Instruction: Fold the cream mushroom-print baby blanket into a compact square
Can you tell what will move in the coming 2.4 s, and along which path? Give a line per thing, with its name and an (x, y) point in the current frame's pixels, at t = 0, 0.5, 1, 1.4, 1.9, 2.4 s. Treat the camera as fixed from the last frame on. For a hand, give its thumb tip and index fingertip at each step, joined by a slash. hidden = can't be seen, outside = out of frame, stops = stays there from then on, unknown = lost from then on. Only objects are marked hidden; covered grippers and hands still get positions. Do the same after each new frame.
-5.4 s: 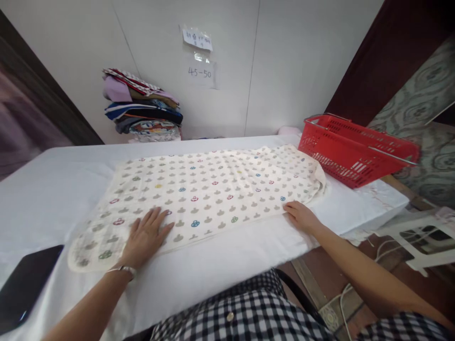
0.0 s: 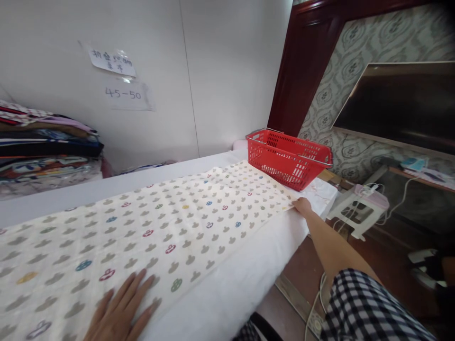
cream mushroom-print baby blanket: (153, 229) (149, 240) stops
right hand: (292, 201)/(294, 204) (280, 210)/(277, 207) (272, 218)/(267, 219) (280, 220)/(276, 223) (280, 219)/(272, 218) (286, 213)/(279, 213)

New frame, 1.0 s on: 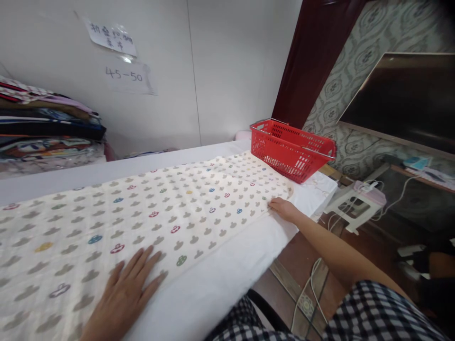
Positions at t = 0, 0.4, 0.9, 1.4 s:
left hand: (155, 285)/(162, 267) (156, 284)/(163, 259) stops
right hand: (271, 207)/(267, 208) (280, 209)/(275, 212) (279, 209)/(272, 207) (286, 203)/(279, 203)

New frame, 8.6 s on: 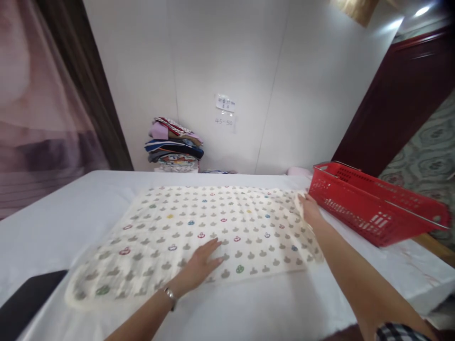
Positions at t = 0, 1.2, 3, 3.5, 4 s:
cream mushroom-print baby blanket: (210, 230) (184, 234) (153, 238) (170, 235) (171, 230)
left hand: (220, 259)/(221, 243) (150, 249)/(149, 252) (96, 272)/(109, 266) (88, 281)/(93, 285) (81, 288)/(85, 279)
right hand: (296, 195)/(297, 197) (140, 266)/(140, 272) unknown

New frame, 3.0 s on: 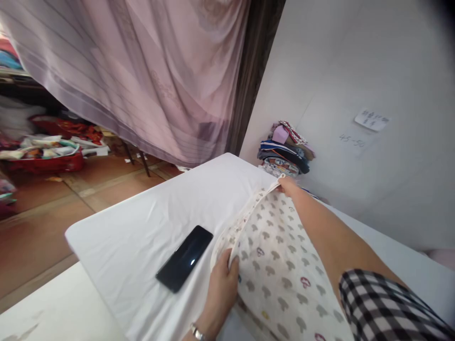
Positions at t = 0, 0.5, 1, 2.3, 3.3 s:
cream mushroom-print baby blanket: (288, 260) (282, 253) (295, 256) (306, 281) (320, 302)
left hand: (240, 257)/(243, 253) (228, 255)/(228, 259) (223, 256)/(224, 247) (222, 256)/(216, 252) (239, 309)/(229, 298)

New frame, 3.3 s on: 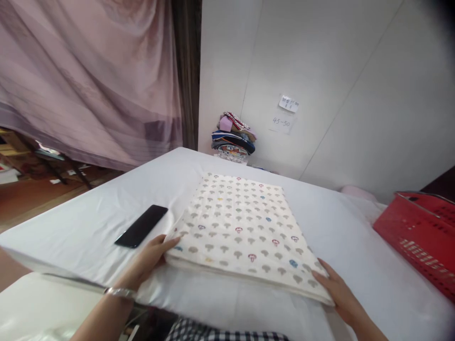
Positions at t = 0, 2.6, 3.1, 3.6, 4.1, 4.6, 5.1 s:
right hand: (313, 265)/(317, 257) (281, 187)/(280, 184) (269, 195)/(271, 190) (255, 196)/(258, 191) (228, 188)/(232, 184) (202, 187)/(207, 181) (210, 178)/(211, 174)

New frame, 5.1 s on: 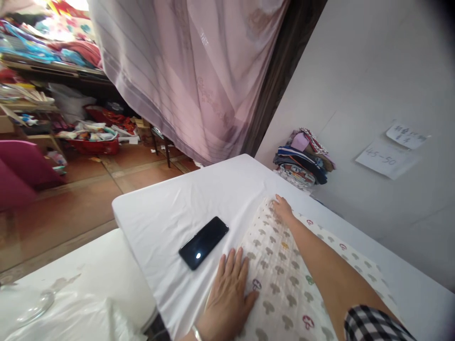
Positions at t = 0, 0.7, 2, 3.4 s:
cream mushroom-print baby blanket: (302, 279) (293, 272) (341, 337) (329, 324)
left hand: (255, 292)/(250, 260) (254, 295)/(252, 261) (257, 282)/(250, 257) (227, 288)/(220, 267)
right hand: (274, 201)/(275, 195) (267, 198)/(263, 197) outside outside

